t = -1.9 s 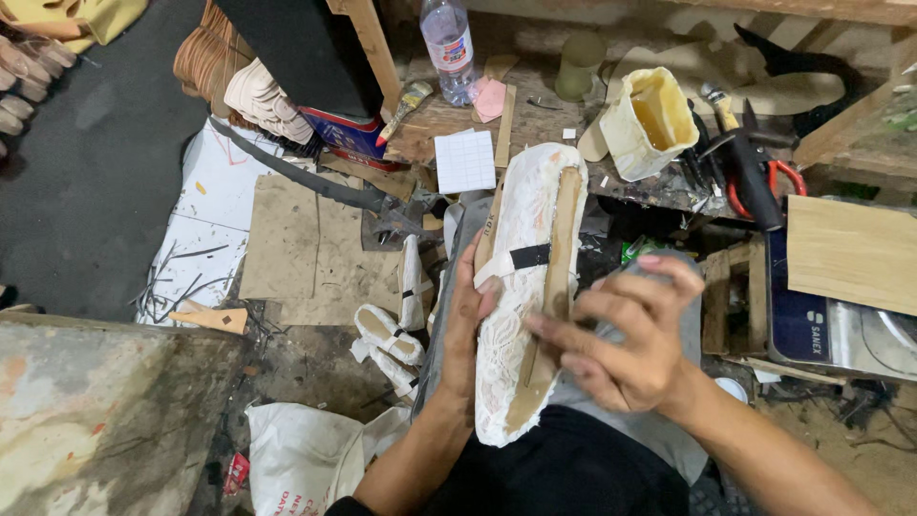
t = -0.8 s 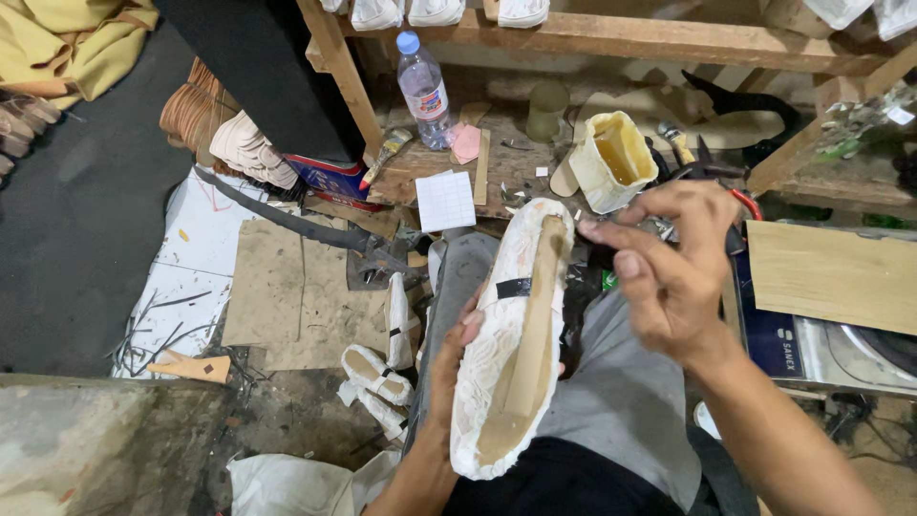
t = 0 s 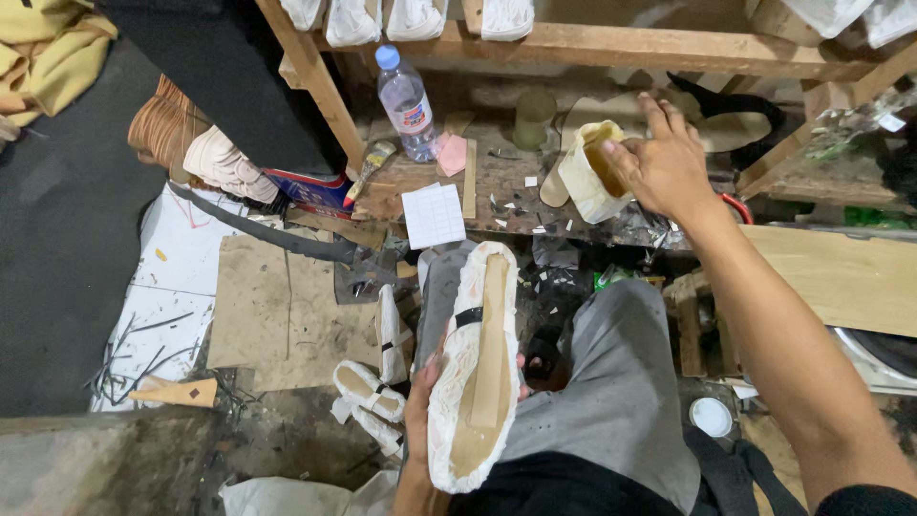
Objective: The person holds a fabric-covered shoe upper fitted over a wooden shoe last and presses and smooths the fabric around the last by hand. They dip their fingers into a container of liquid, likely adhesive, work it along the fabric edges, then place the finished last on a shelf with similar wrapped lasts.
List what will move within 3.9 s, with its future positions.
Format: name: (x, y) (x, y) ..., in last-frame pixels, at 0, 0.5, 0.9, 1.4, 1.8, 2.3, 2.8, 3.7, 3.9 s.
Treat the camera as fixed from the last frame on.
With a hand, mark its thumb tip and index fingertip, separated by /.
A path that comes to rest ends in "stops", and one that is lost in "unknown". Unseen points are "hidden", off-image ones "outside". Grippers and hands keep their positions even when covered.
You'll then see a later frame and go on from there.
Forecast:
white lace-covered shoe on a last: (474, 364) (518, 328) (516, 334) (515, 330) (510, 326) (472, 338) (487, 312) (509, 314) (514, 315)
left hand: (430, 359)/(471, 316) (473, 347)/(472, 275) (478, 360)/(466, 277) (468, 335)/(463, 282) (467, 334)/(450, 280) (420, 342)/(439, 292) (440, 324)/(448, 274) (476, 333)/(470, 267) (480, 332)/(475, 269)
right hand: (602, 155)/(627, 170) (636, 368)/(548, 318) (602, 411)/(530, 353) (565, 464)/(520, 385) (540, 461)/(514, 399) (582, 165)/(598, 146) (647, 188)/(621, 213) (583, 420)/(528, 357) (573, 428)/(525, 366)

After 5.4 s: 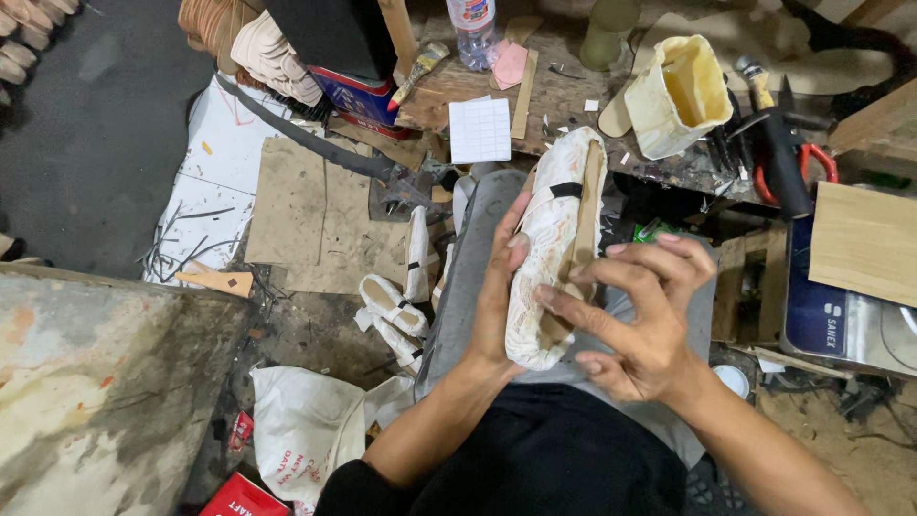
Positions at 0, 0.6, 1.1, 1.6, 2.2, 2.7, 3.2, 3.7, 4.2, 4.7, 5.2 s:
white lace-covered shoe on a last: (556, 244) (551, 243) (544, 242) (548, 246) (548, 248) (550, 251) (553, 254) (597, 259) (512, 262) (524, 240) (554, 229)
left hand: (518, 242)/(533, 192) (517, 241)/(526, 194) (513, 240)/(519, 192) (519, 245)/(526, 197) (519, 253)/(526, 195) (518, 258)/(525, 197) (505, 252)/(537, 198) (579, 331)/(537, 218) (532, 323)/(468, 222) (554, 293)/(497, 225) (578, 287)/(543, 228)
right hand: (579, 370)/(548, 300) (568, 399)/(552, 346) (576, 355)/(549, 318) (584, 326)/(552, 294) (578, 345)/(552, 307) (581, 328)/(558, 292) (676, 295)/(644, 243) (811, 230)/(738, 181) (717, 103)/(738, 64) (687, 71)/(709, 107) (675, 323)/(584, 267)

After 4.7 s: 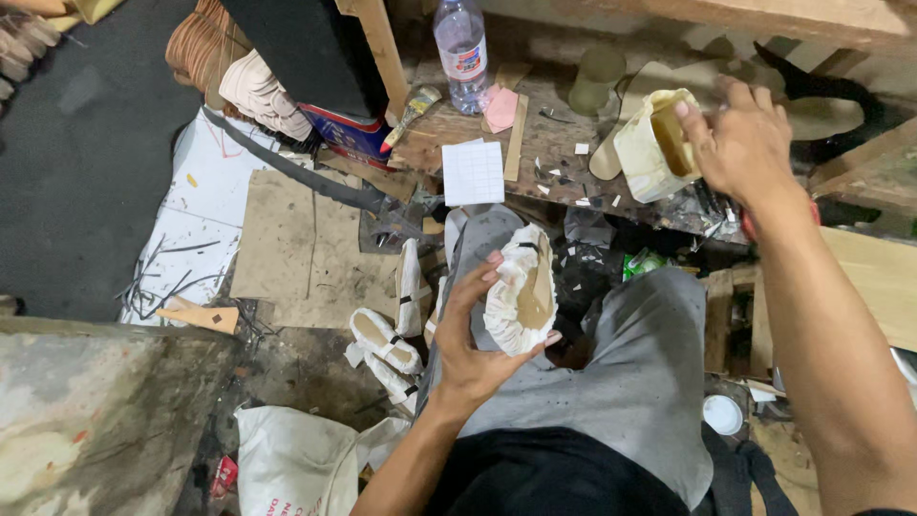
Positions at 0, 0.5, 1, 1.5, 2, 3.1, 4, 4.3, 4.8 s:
white lace-covered shoe on a last: (521, 288) (553, 280) (550, 285) (547, 292) (541, 291) (555, 306) (571, 334) (568, 330) (529, 356)
left hand: (553, 340)/(495, 274) (578, 335)/(543, 282) (581, 339)/(545, 297) (581, 346)/(550, 302) (572, 346)/(547, 299) (566, 356)/(549, 297) (594, 392)/(559, 294) (586, 386)/(552, 285) (461, 356)/(510, 275)
right hand: (673, 118)/(694, 149) (683, 389)/(586, 322) (675, 399)/(584, 333) (679, 374)/(587, 333) (656, 393)/(587, 342) (604, 409)/(575, 350) (585, 392)/(584, 351) (614, 400)/(605, 345) (646, 132)/(655, 126)

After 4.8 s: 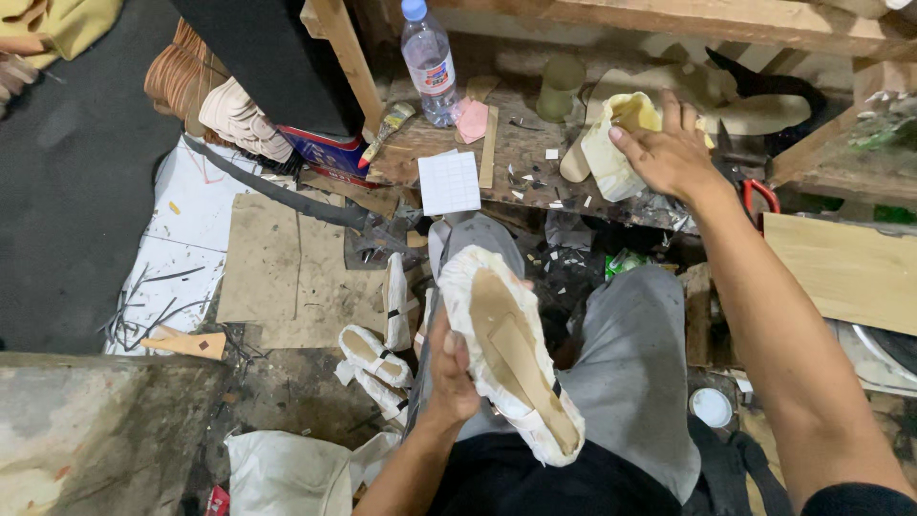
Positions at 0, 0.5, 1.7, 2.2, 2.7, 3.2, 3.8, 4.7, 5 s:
white lace-covered shoe on a last: (510, 351) (525, 325) (542, 335) (544, 340) (546, 347) (546, 361) (543, 369) stops
left hand: (443, 354)/(488, 276) (502, 339)/(503, 263) (541, 364)/(521, 270) (530, 361)/(521, 263) (526, 354)/(527, 269) (512, 334)/(543, 285) (510, 334)/(542, 282) (528, 340)/(553, 282) (526, 342)/(542, 273)
right hand: (613, 134)/(621, 129) (667, 150)/(644, 163) (624, 360)/(563, 297) (597, 374)/(551, 296) (581, 376)/(545, 295) (573, 355)/(545, 291) (589, 345)/(545, 288) (596, 359)/(561, 310) (596, 345)/(563, 306)

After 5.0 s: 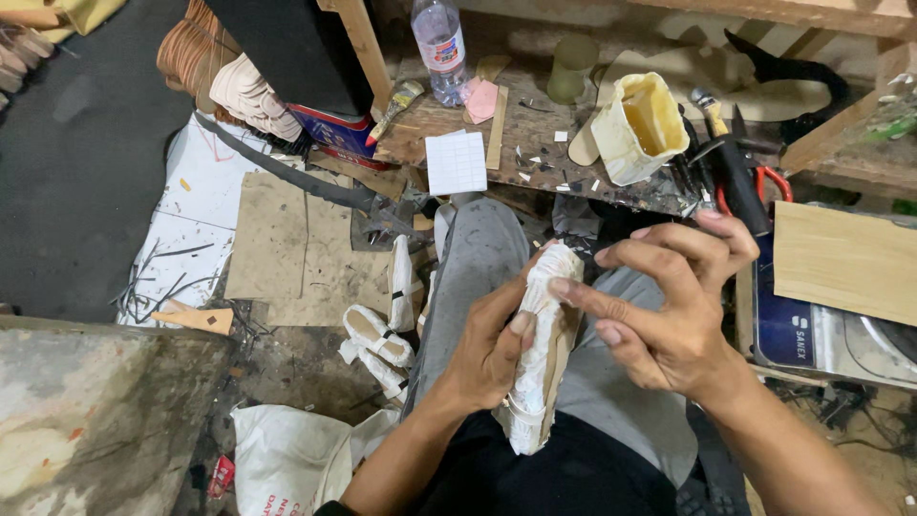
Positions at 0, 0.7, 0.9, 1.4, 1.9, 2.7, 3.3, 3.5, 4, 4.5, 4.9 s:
white lace-covered shoe on a last: (540, 345) (538, 342) (539, 336) (534, 336) (519, 340) (494, 270) (501, 310) (517, 312) (543, 327) (544, 344) (544, 350)
left hand: (525, 318)/(544, 253) (526, 329)/(541, 255) (530, 335)/(535, 257) (503, 333)/(528, 256) (464, 311)/(528, 259) (440, 266)/(490, 214) (478, 328)/(483, 255) (501, 347)/(498, 264) (532, 374)/(531, 280) (527, 375)/(528, 280) (527, 368)/(527, 278)
right hand: (594, 323)/(563, 284) (599, 320)/(567, 281) (595, 320)/(569, 282) (578, 333)/(553, 285) (697, 367)/(637, 294) (684, 270)/(717, 185) (648, 110)/(674, 138) (694, 147)/(653, 180) (733, 270)/(590, 241) (688, 347)/(579, 263) (628, 376)/(570, 282)

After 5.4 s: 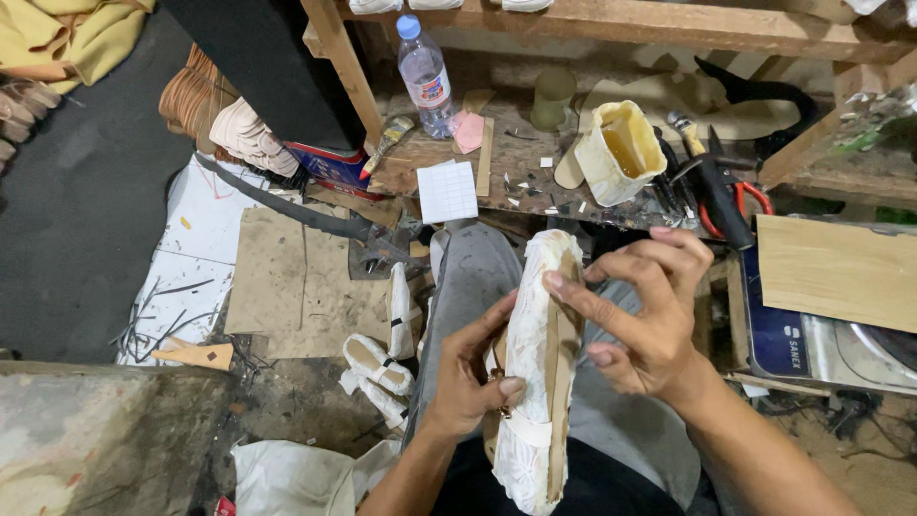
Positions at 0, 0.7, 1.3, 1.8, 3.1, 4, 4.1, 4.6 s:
white lace-covered shoe on a last: (539, 370) (496, 351) (507, 346) (529, 352) (532, 367) (491, 329) (488, 329) (518, 322)
left hand: (522, 385)/(518, 297) (444, 336)/(474, 294) (481, 345)/(480, 290) (516, 370)/(509, 293) (507, 359)/(509, 294) (438, 325)/(477, 287) (441, 327)/(476, 291) (484, 324)/(499, 275)
right hand: (591, 362)/(555, 287) (616, 135)/(627, 141) (636, 181)/(634, 198) (698, 277)/(563, 261) (607, 388)/(547, 315) (609, 140)/(619, 138) (599, 146)/(620, 150) (650, 309)/(572, 265)

